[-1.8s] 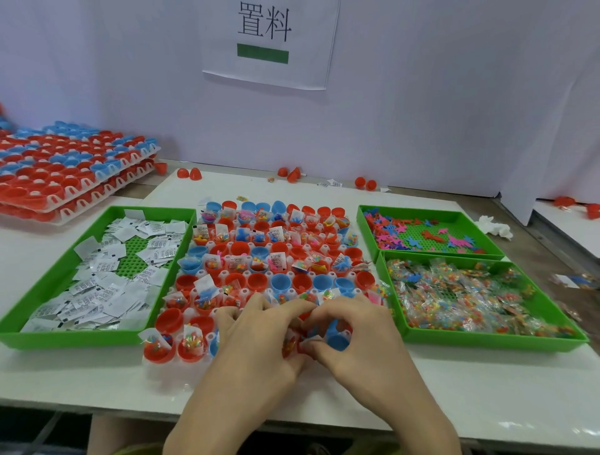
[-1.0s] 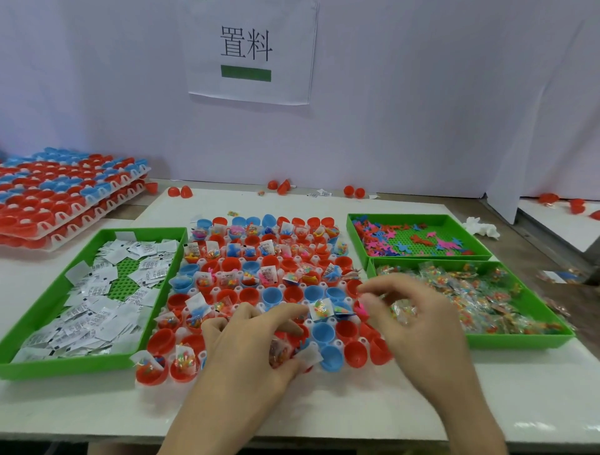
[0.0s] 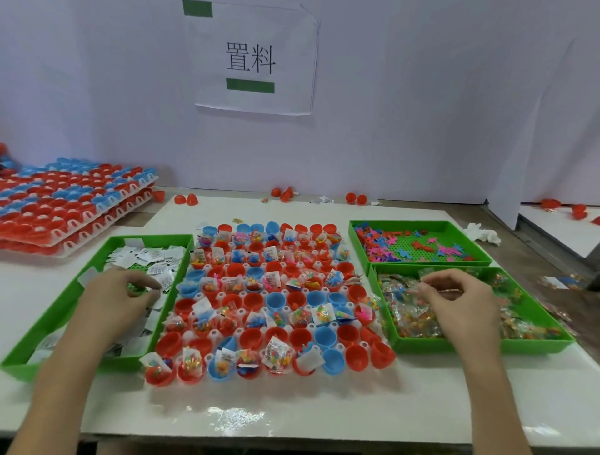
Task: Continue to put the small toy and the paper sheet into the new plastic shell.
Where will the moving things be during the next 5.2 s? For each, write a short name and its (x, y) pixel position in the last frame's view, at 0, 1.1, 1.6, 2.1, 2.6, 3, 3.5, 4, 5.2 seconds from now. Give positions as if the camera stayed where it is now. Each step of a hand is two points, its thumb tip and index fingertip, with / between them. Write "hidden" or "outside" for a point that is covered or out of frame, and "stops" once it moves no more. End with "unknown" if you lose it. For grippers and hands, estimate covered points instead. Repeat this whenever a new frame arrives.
white paper sheet with black mark: hidden hidden hidden (134, 255) (231, 228) (346, 271) (333, 280) (357, 276) (344, 262)
clear packet of colorful toys: (427, 280) (428, 277) (427, 277) (428, 276) (421, 258) (349, 252) hidden hidden (348, 275)
left hand: (162, 292)/(164, 290) (164, 293)/(169, 292) (167, 292)/(173, 286) (148, 259)/(153, 256) (244, 231)/(232, 205) (356, 279)/(346, 253) (340, 282)/(331, 253) (365, 282)/(360, 265) (348, 266)/(347, 263)
right hand: (417, 286)/(420, 284) (425, 285)/(425, 279) (425, 285)/(424, 280) (428, 283)/(430, 275) (427, 252)/(435, 245) (352, 258)/(358, 241) (350, 259)/(340, 254) (360, 280)/(370, 258) (400, 231)/(394, 222)

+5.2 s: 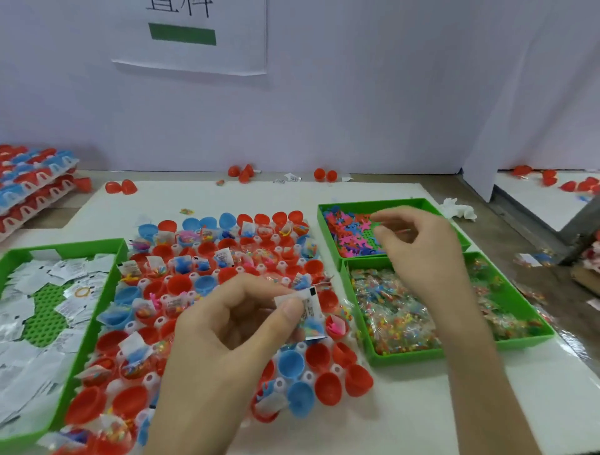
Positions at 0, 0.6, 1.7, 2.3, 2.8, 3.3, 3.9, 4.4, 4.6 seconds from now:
white paper sheet with black mark: (300, 304) (206, 316) (247, 340) (259, 359) (262, 354) (290, 378) hidden hidden hidden
clear packet of colorful toys: (305, 325) (234, 332) (269, 334) hidden hidden hidden (290, 377) stops
small red plastic toy: hidden hidden (261, 327) (275, 349) hidden hidden hidden hidden hidden
left hand: (304, 314)/(304, 302) (205, 314)/(217, 304) (255, 360)/(253, 332) (269, 400)/(268, 362) (269, 369)/(270, 343) (300, 381)/(294, 316) (306, 383)/(294, 319) stops
right hand: (374, 225)/(366, 216) (337, 230)/(339, 231) (277, 358)/(259, 340) (279, 365)/(262, 369) (262, 366)/(268, 320) (292, 387)/(278, 368) (289, 391)/(281, 401) (295, 393)/(282, 413) (291, 392)/(284, 395)

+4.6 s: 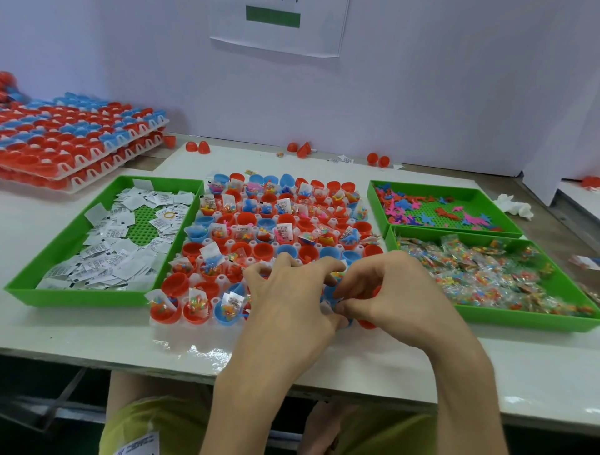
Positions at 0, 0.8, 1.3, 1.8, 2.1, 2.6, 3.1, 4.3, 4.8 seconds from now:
white paper sheet: hidden hidden hidden hidden (168, 225) (155, 219) (146, 220) (349, 205) (348, 215)
clear packet of colorful toys: hidden hidden hidden hidden (420, 256) (420, 259) (426, 262) (360, 212) (351, 220)
left hand: (352, 306)/(350, 254) (219, 210)/(228, 191) (172, 230)/(171, 226) (173, 226)/(171, 229) (170, 230)/(166, 226) (168, 221)/(161, 210) (155, 216)/(161, 206) (339, 208)/(376, 173) (370, 224)/(375, 193)
right hand: (338, 309)/(335, 304) (371, 260)/(373, 264) (408, 260)/(399, 249) (408, 269)/(402, 255) (432, 260)/(418, 246) (434, 281)/(412, 255) (430, 274)/(417, 247) (362, 221)/(374, 190) (344, 235)/(359, 205)

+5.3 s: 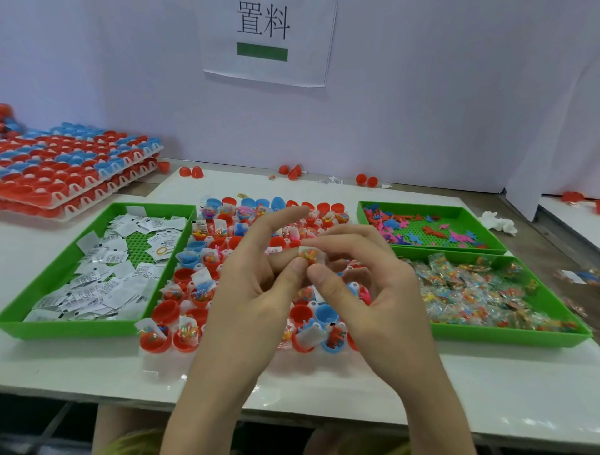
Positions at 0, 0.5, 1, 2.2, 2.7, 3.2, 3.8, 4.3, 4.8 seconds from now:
white paper sheet: (309, 254) (315, 258) (286, 254) (295, 256) (289, 250) (282, 246) (295, 239) (302, 247) (325, 270)
clear packet of colorful toys: (311, 257) (307, 259) (273, 249) (281, 255) (269, 248) (282, 252) (297, 256) (304, 250) (317, 271)
small pink plastic toy: hidden hidden hidden (389, 225) (355, 196) (287, 232) (306, 228) (316, 233) (330, 262)
left hand: (317, 258)/(322, 216) (321, 269)/(313, 235) (286, 256)/(278, 234) (295, 257)/(290, 238) (298, 252)/(278, 228) (283, 246)/(265, 229) (290, 249)/(291, 236) (316, 264)/(309, 235) (327, 276)/(326, 255)
right hand: (308, 267)/(300, 243) (307, 268)/(310, 252) (399, 212)/(390, 199) (392, 208)/(390, 216) (351, 173)/(347, 175) (300, 229)/(286, 230) (305, 247)/(298, 227) (324, 250)/(310, 233) (314, 275)/(312, 247)

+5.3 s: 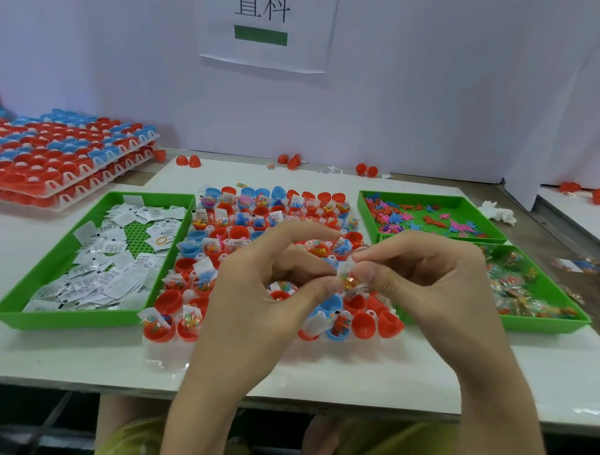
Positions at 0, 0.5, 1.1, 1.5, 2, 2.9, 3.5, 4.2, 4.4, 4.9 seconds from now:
white paper sheet: (347, 270) (356, 319) (353, 320) (358, 316) (363, 312) stops
clear packet of colorful toys: (350, 280) (359, 325) (358, 326) (359, 325) (361, 323) stops
white printed paper sheet: hidden hidden hidden hidden hidden hidden hidden (122, 256) (123, 256) (108, 240)
clear packet of colorful toys: hidden hidden hidden hidden hidden hidden hidden (414, 276) (416, 273) (426, 259)
left hand: (344, 281)/(343, 232) (285, 242)/(297, 228) (270, 241)/(286, 230) (240, 235)/(252, 225) (138, 266)/(136, 251) (145, 261)/(142, 254) (129, 260)/(132, 252) (110, 266)/(118, 248) (105, 263)/(112, 249) (104, 234)/(95, 243)
right hand: (359, 271)/(356, 260) (352, 311)/(354, 316) (351, 319)/(352, 317) (349, 320)/(347, 318) (352, 320)/(354, 309) (357, 316)/(355, 307) (361, 300)/(360, 300) (407, 279)/(405, 271) (417, 274)/(412, 271) (426, 257)/(431, 261)

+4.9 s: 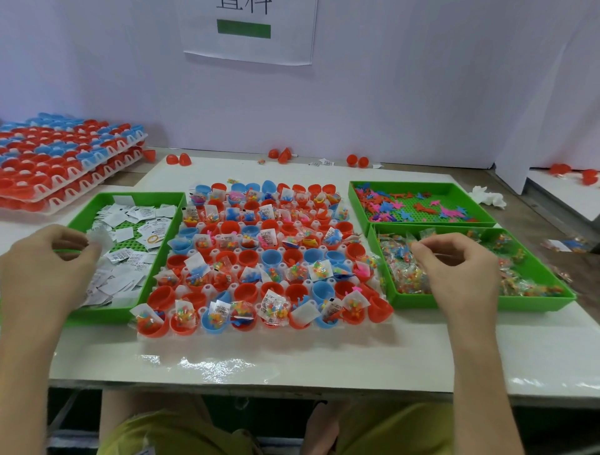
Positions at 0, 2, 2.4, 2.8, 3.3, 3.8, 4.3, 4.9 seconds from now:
white printed paper sheet: (99, 241) hidden (309, 240) (325, 254) (324, 251) (323, 241) (317, 240) (301, 247)
clear packet of colorful toys: (413, 244) (353, 215) (344, 239) (336, 255) (319, 232) hidden hidden (307, 233)
left hand: (95, 234)/(87, 244) (259, 217)/(276, 201) (300, 257)/(315, 203) (312, 268)/(340, 225) (308, 252)/(304, 197) (315, 244)/(321, 228) (323, 243)/(322, 225) (302, 247)/(304, 234)
right hand: (413, 243)/(418, 246) (355, 222)/(358, 202) (347, 239)/(344, 226) (341, 232)/(319, 239) (327, 248)/(325, 228) (325, 239)/(314, 220) (322, 244)/(313, 227) (379, 222)/(372, 220)

